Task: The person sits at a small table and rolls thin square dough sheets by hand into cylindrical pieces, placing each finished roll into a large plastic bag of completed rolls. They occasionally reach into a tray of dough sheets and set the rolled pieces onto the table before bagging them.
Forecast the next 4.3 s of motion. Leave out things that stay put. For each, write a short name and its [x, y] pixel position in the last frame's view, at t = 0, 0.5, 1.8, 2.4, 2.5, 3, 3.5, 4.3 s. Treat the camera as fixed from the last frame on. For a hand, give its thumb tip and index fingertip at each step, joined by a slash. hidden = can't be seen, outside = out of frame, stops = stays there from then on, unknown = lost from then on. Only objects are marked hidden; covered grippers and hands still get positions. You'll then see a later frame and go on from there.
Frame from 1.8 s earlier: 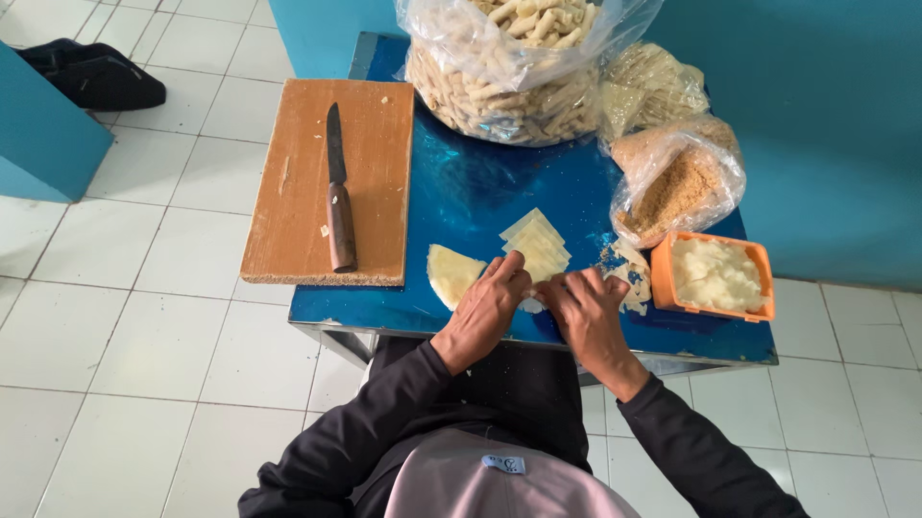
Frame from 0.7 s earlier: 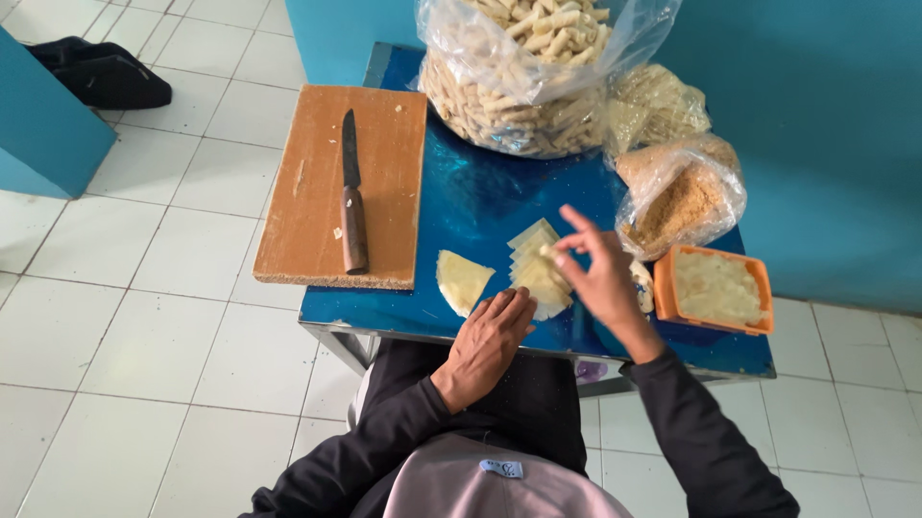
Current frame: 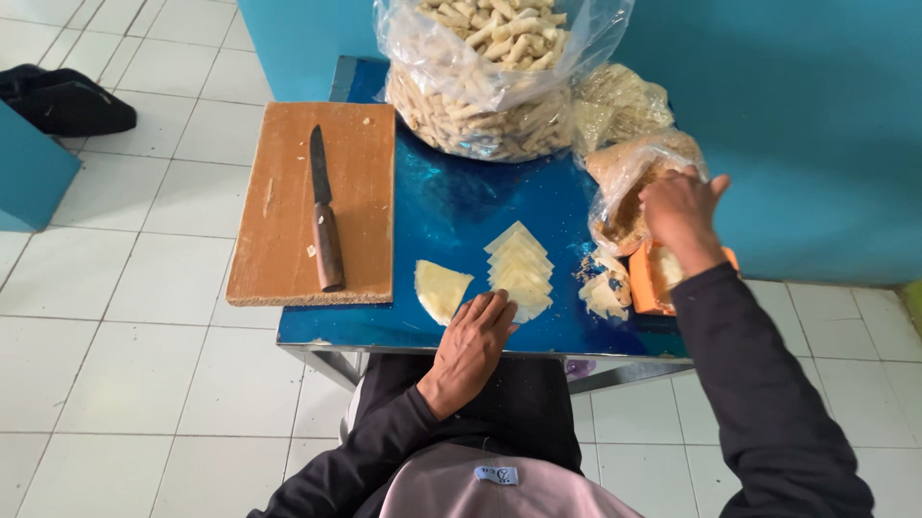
left hand: [516, 330]/[513, 308] [505, 312]/[493, 295] [493, 304]/[490, 296] [503, 304]/[500, 303] [508, 302]/[503, 302] [507, 319]/[509, 295] [512, 315]/[513, 299] [510, 297]/[503, 298]
right hand: [654, 206]/[641, 206] [622, 205]/[629, 219] [548, 307]/[550, 297] [541, 308]/[552, 306] [536, 307]/[544, 302] [537, 313]/[531, 305] [531, 290]/[535, 289] [521, 305]/[523, 297]

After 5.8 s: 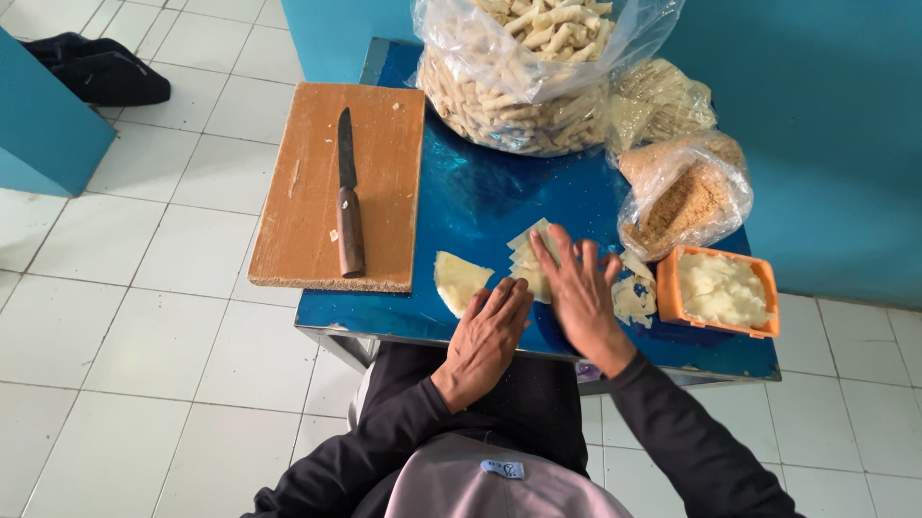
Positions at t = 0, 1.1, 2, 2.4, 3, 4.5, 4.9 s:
left hand: [524, 323]/[529, 291] [542, 266]/[545, 241] [524, 276]/[522, 274] [499, 287]/[507, 275] [520, 286]/[506, 265] [513, 288]/[520, 280] [521, 293]/[523, 278]
right hand: [567, 271]/[534, 232] [558, 272]/[565, 204] [559, 240]/[567, 191] outside [657, 220]/[659, 225] [544, 287]/[554, 281] [563, 296]/[573, 288]

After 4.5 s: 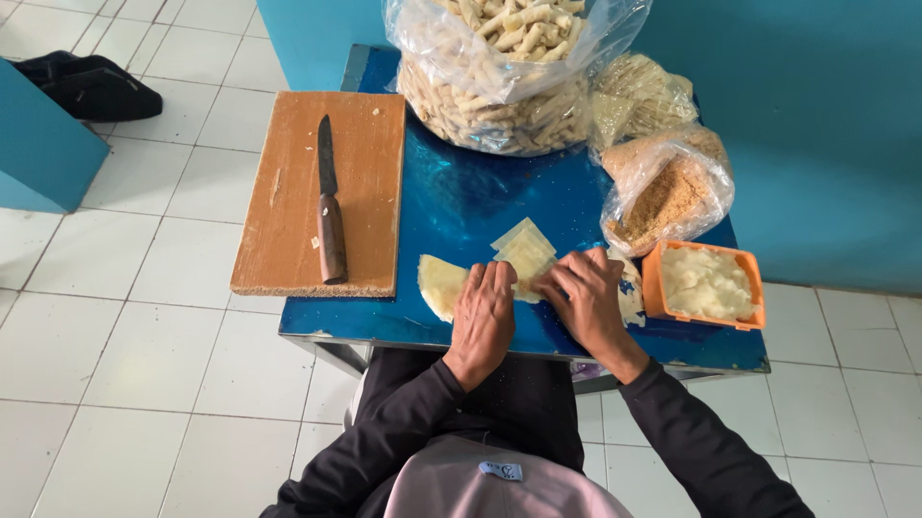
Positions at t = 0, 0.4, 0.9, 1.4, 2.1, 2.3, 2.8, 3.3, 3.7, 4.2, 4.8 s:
thin pale dough wrapper: [527, 285] [532, 286] [530, 289] [531, 289] [527, 286] [527, 284] [528, 272] [527, 274] [525, 269] [525, 250] [587, 25]
left hand: [503, 289]/[509, 280] [511, 293]/[512, 278] [524, 301]/[524, 277] [525, 311]/[525, 286] [508, 280]/[519, 276] [515, 281]/[518, 279] [516, 270]/[514, 273] [512, 275]/[519, 267] [518, 284]/[512, 270] [518, 303]/[522, 278] [508, 302]/[520, 272]
right hand: [534, 287]/[544, 280] [555, 295]/[564, 286] [554, 291]/[544, 282] [546, 289]/[544, 284] [534, 291]/[533, 281] [531, 286]/[534, 278] [533, 275]/[534, 270] [532, 278]/[534, 269] [548, 283]/[531, 260] [527, 255]/[521, 208] [622, 36]/outside

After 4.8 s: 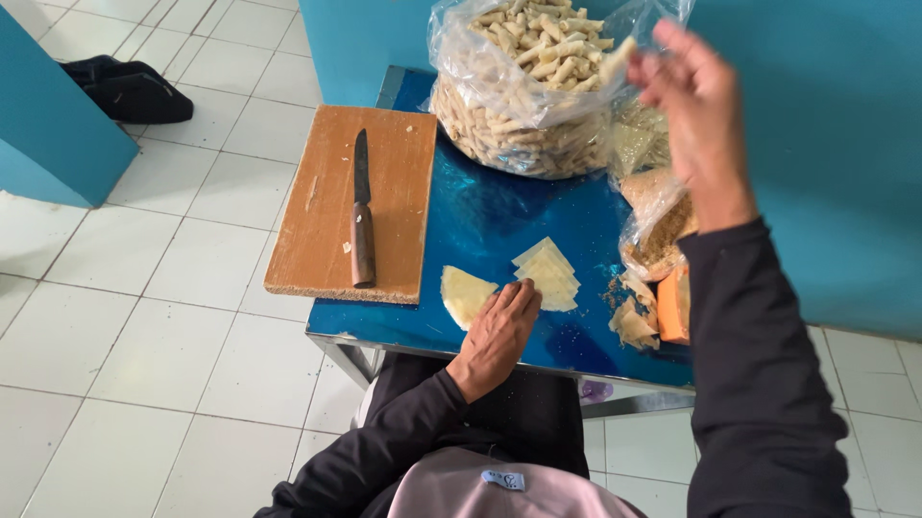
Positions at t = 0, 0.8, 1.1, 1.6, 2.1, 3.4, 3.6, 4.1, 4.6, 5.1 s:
left hand: [521, 319]/[535, 291] [520, 302]/[509, 291] [517, 297]/[515, 287] [526, 289]/[525, 291] [522, 287]/[520, 290] [537, 318]/[538, 294] [537, 300]/[535, 294] [528, 285]/[534, 286] stops
right hand: [647, 72]/[660, 31] [665, 240]/[666, 251] [579, 266]/[581, 265] [575, 308]/[540, 288] [581, 320]/[572, 292] [556, 302]/[556, 300] [556, 287]/[561, 286] [549, 300]/[546, 291] [546, 293]/[547, 291] [542, 289]/[549, 283]

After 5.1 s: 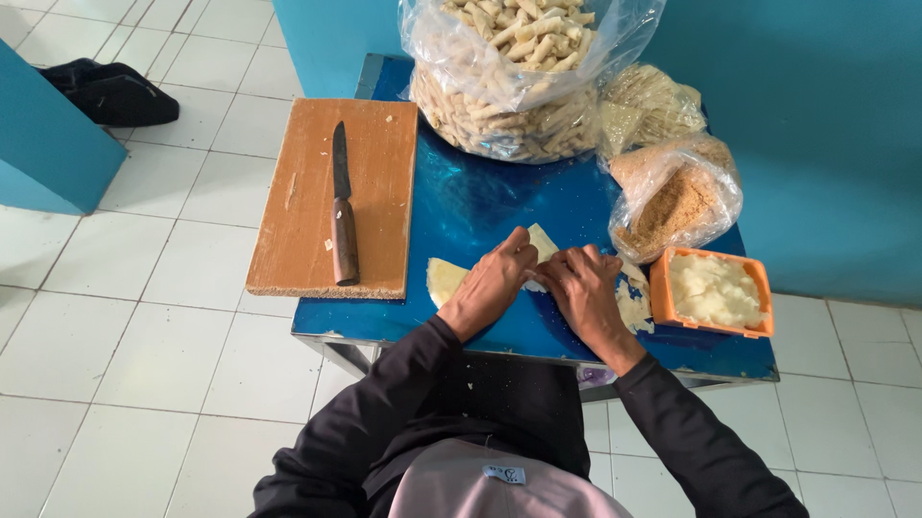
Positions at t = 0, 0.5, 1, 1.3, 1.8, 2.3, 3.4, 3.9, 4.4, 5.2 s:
thin pale dough wrapper: [534, 272] [534, 260] [535, 249] [581, 163] hidden hidden hidden hidden hidden hidden
left hand: [528, 274]/[526, 269] [516, 294]/[523, 276] [513, 306]/[529, 278] [513, 305]/[529, 273] [512, 303]/[528, 275] [513, 280]/[506, 271] [510, 271]/[503, 253] [516, 269]/[510, 263] [524, 266]/[523, 255] [518, 290]/[531, 275]
right hand: [536, 276]/[543, 270] [554, 276]/[533, 245] [537, 257]/[532, 212] [584, 168]/[588, 125] [670, 203]/[663, 217] [666, 221]/[667, 234] [556, 278]/[559, 264] [556, 280]/[566, 273] [551, 284]/[547, 261] [551, 284]/[548, 282]

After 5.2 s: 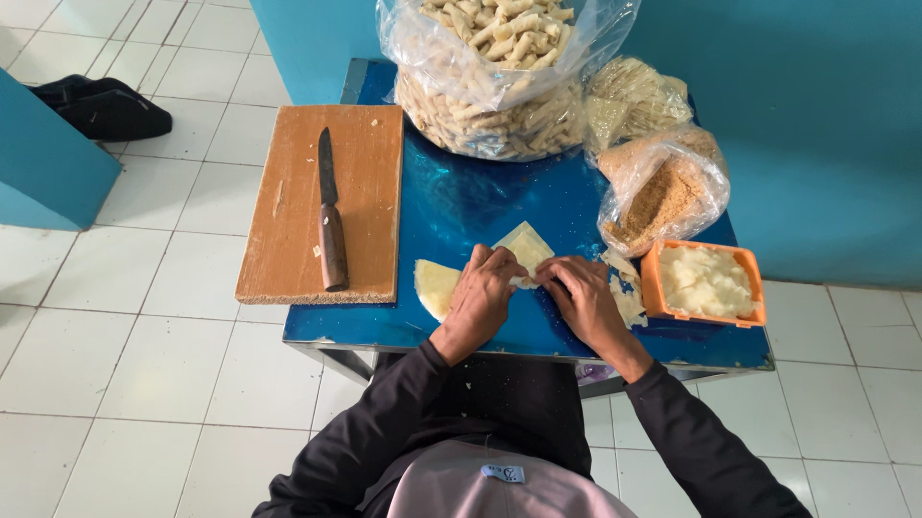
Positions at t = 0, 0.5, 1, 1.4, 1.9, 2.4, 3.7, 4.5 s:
thin pale dough wrapper: [524, 279] [532, 268] [526, 267] [526, 268] [524, 266] [529, 261] [565, 208] hidden
left hand: [513, 289]/[525, 273] [518, 272]/[524, 267] [518, 269]/[514, 269] [519, 260]/[515, 261] [519, 251]/[518, 252] [511, 257]/[516, 255] [510, 295]/[523, 265] [515, 273]/[509, 262]
right hand: [546, 282]/[542, 279] [541, 265]/[542, 260] [533, 274]/[535, 269] [533, 271]/[536, 265] [532, 269]/[536, 262] [546, 272]/[536, 257] [575, 204]/[568, 172] [640, 207]/[647, 212]

